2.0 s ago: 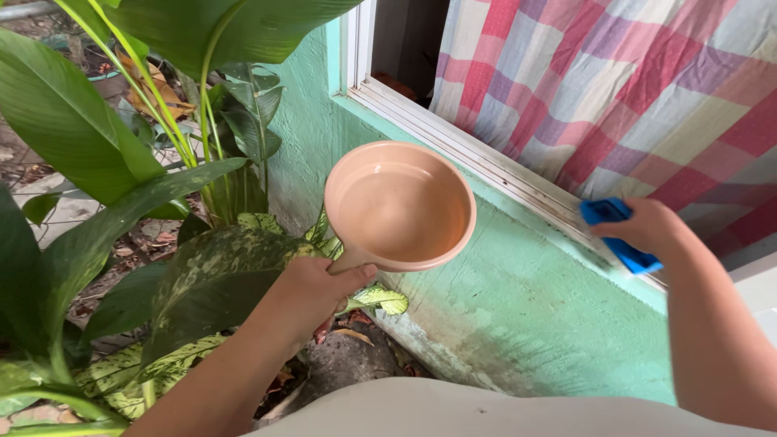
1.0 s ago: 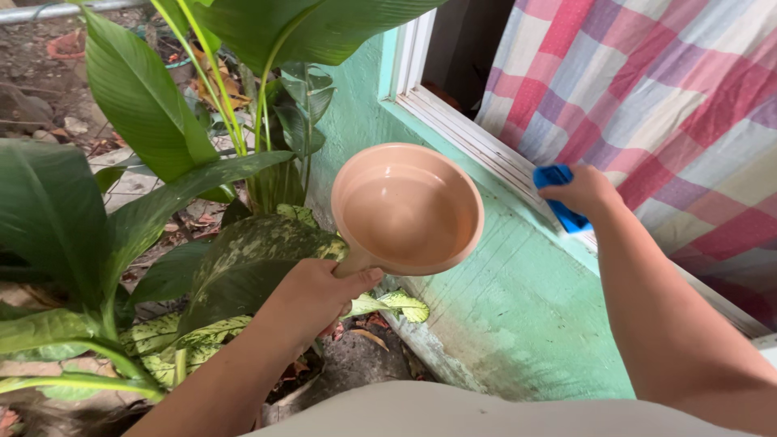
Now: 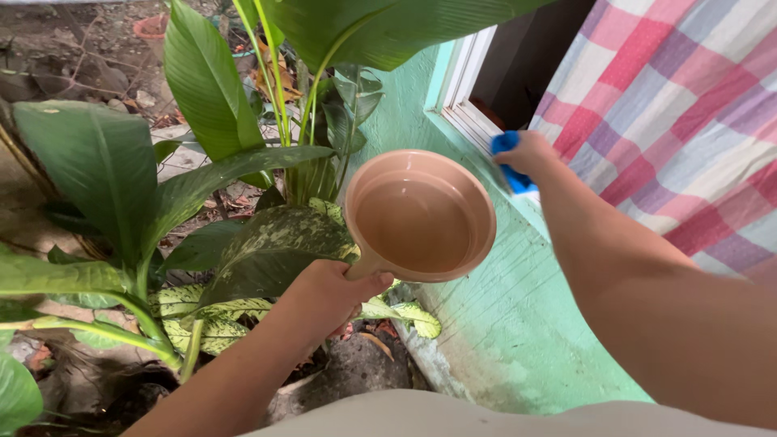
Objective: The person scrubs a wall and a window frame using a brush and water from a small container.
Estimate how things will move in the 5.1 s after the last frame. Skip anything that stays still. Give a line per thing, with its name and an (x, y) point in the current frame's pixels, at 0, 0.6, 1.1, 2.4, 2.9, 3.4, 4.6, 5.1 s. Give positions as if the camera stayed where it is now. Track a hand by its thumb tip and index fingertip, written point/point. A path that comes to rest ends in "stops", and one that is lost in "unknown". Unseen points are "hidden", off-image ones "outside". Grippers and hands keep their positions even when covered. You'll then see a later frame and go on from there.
peach plastic water dipper: (420, 217) (424, 211) (430, 212) (453, 290) (524, 319) (630, 337) (599, 318) (611, 312)
blue scrub brush: (514, 164) (501, 159) (475, 138) (449, 280) (535, 314) (645, 338) (643, 276) (743, 366)
left hand: (391, 275)/(366, 301) (394, 273)/(371, 299) (401, 272)/(374, 302) (412, 344)/(378, 363) (478, 365)/(442, 373) (582, 385)/(543, 393) (559, 376)/(519, 391) (565, 361)/(532, 371)
right hand: (494, 161)/(513, 144) (489, 158)/(498, 141) (460, 143)/(475, 129) (432, 296)/(431, 254) (517, 320)/(532, 275) (629, 341)/(638, 295) (625, 270)/(642, 246) (724, 361)/(758, 335)

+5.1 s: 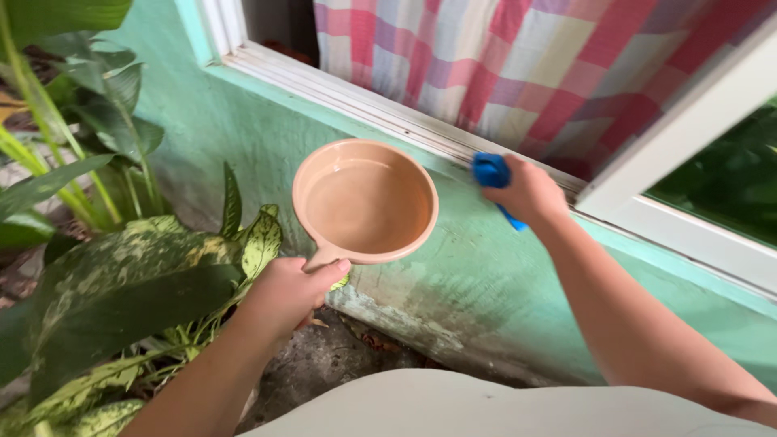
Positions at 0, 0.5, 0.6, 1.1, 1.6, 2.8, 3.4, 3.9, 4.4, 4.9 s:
peach plastic water dipper: (365, 203) (389, 219) (389, 224) (412, 240) (461, 260) (616, 279) (633, 285) (622, 279) (623, 276) (626, 274)
blue scrub brush: (500, 192) (506, 217) (483, 206) (617, 266) (545, 235) (751, 286) (610, 291) (685, 270) (731, 303) outside
left hand: (344, 265)/(324, 289) (360, 277)/(332, 301) (358, 282)/(334, 303) (380, 298)/(353, 317) (422, 315)/(393, 333) (570, 323)/(535, 331) (590, 325)/(554, 333) (578, 320)/(543, 328) stops
right hand: (486, 195)/(502, 163) (491, 213)/(513, 191) (472, 204)/(497, 180) (600, 258)/(634, 251) (529, 232)/(557, 211) (726, 280)/(751, 260) (597, 307)/(588, 258) (671, 262)/(700, 254) (713, 286)/(745, 289) (764, 309)/outside

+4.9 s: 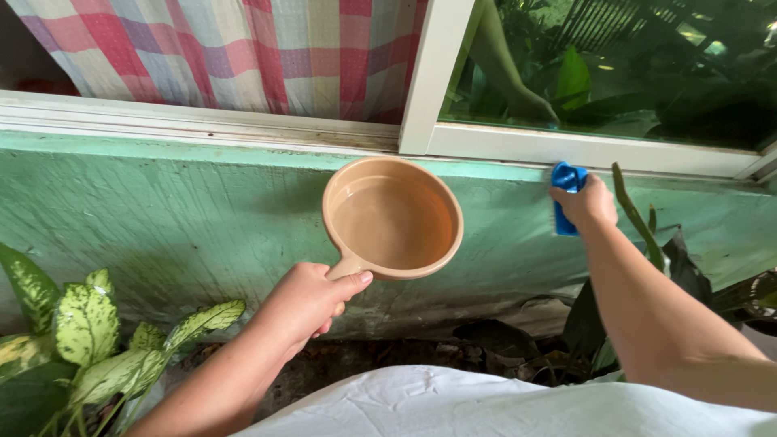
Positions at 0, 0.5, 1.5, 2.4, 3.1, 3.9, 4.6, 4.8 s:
peach plastic water dipper: (392, 218) (411, 214) (402, 218) (325, 244) (296, 259) (143, 312) (147, 302) (174, 293)
blue scrub brush: (567, 200) (566, 201) (509, 204) (432, 197) (316, 241) (286, 196) (393, 228) (442, 242)
left hand: (367, 277)/(346, 301) (386, 271)/(365, 294) (376, 275)/(354, 299) (304, 308)/(285, 337) (280, 325)/(264, 349) (147, 390)/(142, 415) (150, 379)/(140, 411) (170, 373)/(155, 408)
right hand: (547, 193)/(576, 185) (549, 195)/(578, 188) (504, 200)/(533, 196) (411, 203)/(417, 177) (317, 258)/(301, 214) (283, 218)/(267, 197) (396, 245)/(375, 230) (429, 252)/(416, 234)

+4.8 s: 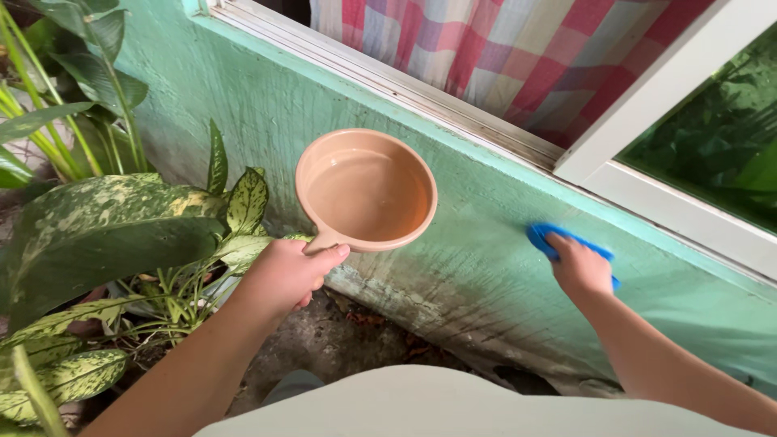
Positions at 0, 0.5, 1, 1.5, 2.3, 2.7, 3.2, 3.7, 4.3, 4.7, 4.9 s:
peach plastic water dipper: (367, 192) (380, 188) (380, 183) (309, 180) (208, 175) (183, 162) (178, 142) (233, 139) (267, 141) (235, 137) (204, 141)
blue scrub brush: (571, 254) (512, 195) (596, 222) (465, 166) (392, 144) (301, 106) (338, 116) (400, 128) (517, 163) (397, 90) (451, 136)
left hand: (343, 253)/(321, 274) (358, 250)/(334, 270) (355, 244)/(332, 267) (288, 247)/(264, 276) (189, 246)/(175, 284) (166, 233)/(158, 269) (163, 213)/(155, 247) (209, 208)/(192, 236) (242, 209)/(217, 236) (214, 208)/(191, 240) (184, 212)/(168, 249)
right hand: (553, 257)/(546, 235) (493, 203)/(500, 186) (576, 210)/(606, 204) (444, 157)/(467, 140) (365, 135)/(388, 117) (278, 94)/(299, 83) (320, 110)/(335, 98) (383, 100)/(390, 114) (490, 151)/(521, 154) (377, 90)/(398, 80) (427, 126)/(451, 108)

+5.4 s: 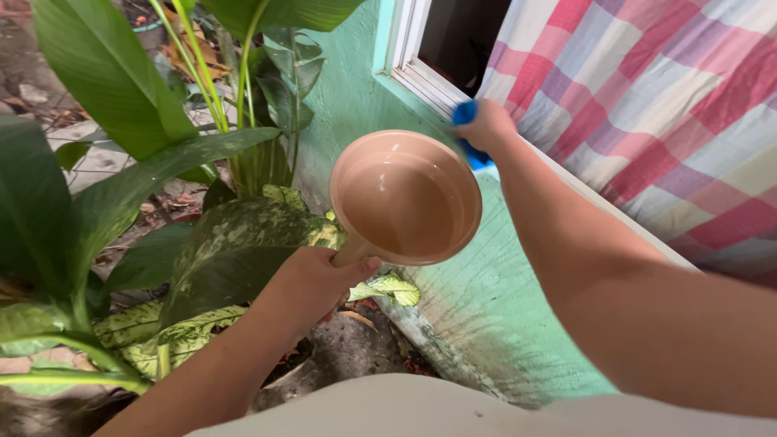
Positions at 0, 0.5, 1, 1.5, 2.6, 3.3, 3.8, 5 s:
peach plastic water dipper: (406, 199) (379, 178) (401, 172) (455, 183) (364, 172) (352, 147) (356, 143) (397, 118)
blue scrub brush: (474, 136) (517, 163) (518, 154) (708, 307) (504, 163) (467, 103) (405, 64) (423, 33)
left hand: (378, 262)/(348, 295) (354, 245)/(333, 278) (375, 236)/(349, 268) (413, 244)/(381, 263) (336, 237)/(307, 270) (337, 214)/(318, 250) (343, 208)/(330, 241) (387, 182)/(372, 218)
right hand: (452, 133)/(473, 115) (500, 159)/(520, 143) (505, 147)/(524, 135) (679, 292)/(725, 299) (484, 158)/(505, 148) (446, 102)/(459, 89) (388, 64)/(398, 56) (432, 44)/(422, 25)

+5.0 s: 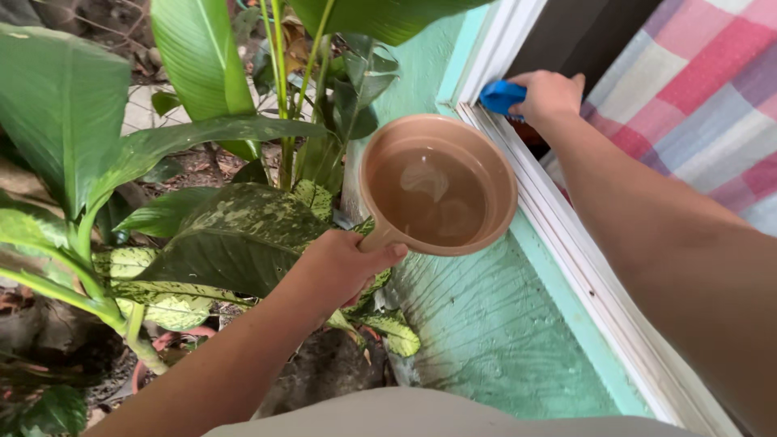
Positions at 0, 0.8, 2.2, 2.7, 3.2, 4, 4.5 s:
peach plastic water dipper: (438, 186) (439, 188) (426, 199) (424, 194) (422, 187) (417, 192) (417, 199)
blue scrub brush: (510, 101) (526, 111) (488, 128) (517, 122) (493, 106) (483, 123) (453, 118)
left hand: (402, 248)/(373, 278) (411, 252)/(390, 282) (397, 263)/(370, 290) (397, 259)/(377, 288) (396, 252)/(369, 284) (392, 257)/(367, 288) (390, 261)/(367, 289)
right hand: (515, 115)/(511, 93) (517, 113)/(527, 94) (478, 132)/(483, 121) (501, 128)/(525, 111) (479, 109)/(494, 96) (478, 124)/(486, 111) (436, 118)/(444, 105)

